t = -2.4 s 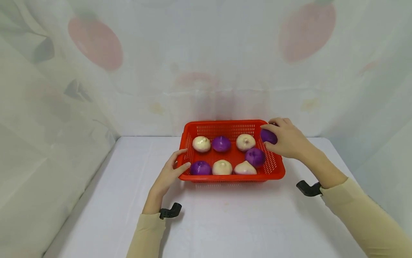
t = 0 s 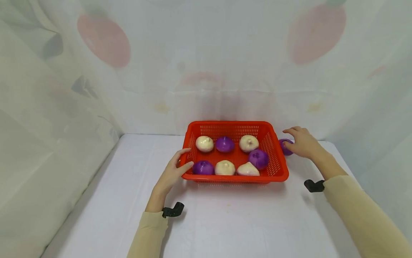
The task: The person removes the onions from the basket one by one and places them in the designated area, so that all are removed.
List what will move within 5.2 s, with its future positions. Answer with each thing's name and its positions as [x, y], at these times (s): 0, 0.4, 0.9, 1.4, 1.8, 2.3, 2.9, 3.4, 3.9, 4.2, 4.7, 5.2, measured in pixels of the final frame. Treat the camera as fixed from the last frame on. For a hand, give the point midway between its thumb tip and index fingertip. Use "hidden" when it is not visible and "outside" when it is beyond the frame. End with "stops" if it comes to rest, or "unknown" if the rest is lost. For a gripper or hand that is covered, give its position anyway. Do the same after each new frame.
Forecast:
purple onion: [258, 159] [258, 159] [258, 159] [258, 159] [258, 159] [258, 159] [257, 160] [256, 160] [257, 153] [260, 148] [273, 143] [291, 135]
right hand: [281, 138] [280, 133] [272, 134] [262, 141] [256, 150] [250, 158] [248, 164] [247, 165] [249, 156] [252, 151] [267, 146] [284, 138]

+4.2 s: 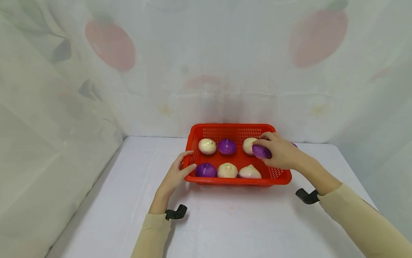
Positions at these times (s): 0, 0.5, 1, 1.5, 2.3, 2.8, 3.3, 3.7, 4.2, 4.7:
purple onion: [263, 150] [276, 145] [293, 137] [304, 136] [310, 146] [307, 151] stops
right hand: [255, 153] [269, 148] [286, 140] [298, 136] [303, 145] [300, 151] [300, 145] [302, 134] [289, 131] [272, 136]

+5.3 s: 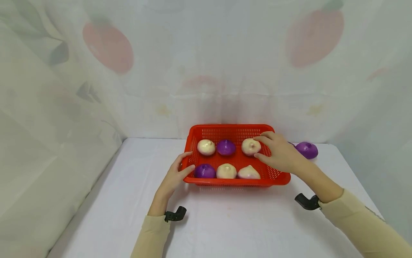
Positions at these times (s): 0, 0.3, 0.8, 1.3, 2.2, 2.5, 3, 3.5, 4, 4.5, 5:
white onion: [248, 173] [248, 173] [248, 173] [252, 170] [252, 169] [252, 168] [256, 159] [267, 149] [290, 147] [303, 153] [308, 161]
right hand: [251, 149] [245, 157] [240, 165] [242, 167] [240, 169] [241, 169] [245, 161] [258, 152] [280, 148] [294, 152] [298, 161]

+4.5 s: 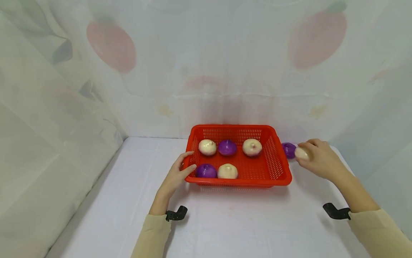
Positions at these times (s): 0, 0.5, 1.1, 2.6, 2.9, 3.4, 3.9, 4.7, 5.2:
white onion: [305, 154] [309, 163] [310, 168] [315, 171] stops
right hand: [295, 153] [299, 162] [300, 167] [271, 144] [260, 146] [243, 155] [229, 162] [218, 170] [222, 170]

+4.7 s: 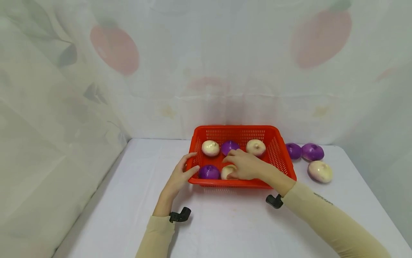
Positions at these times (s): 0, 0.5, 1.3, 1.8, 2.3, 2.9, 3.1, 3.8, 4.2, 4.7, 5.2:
white onion: [230, 173] [234, 171] [236, 167] [245, 157] [256, 154] [280, 148] [287, 148] [298, 154] [299, 162] [299, 167] [299, 167]
right hand: [221, 171] [225, 171] [226, 169] [236, 161] [248, 157] [272, 151] [278, 150] [290, 155] [287, 163] [287, 168] [292, 163]

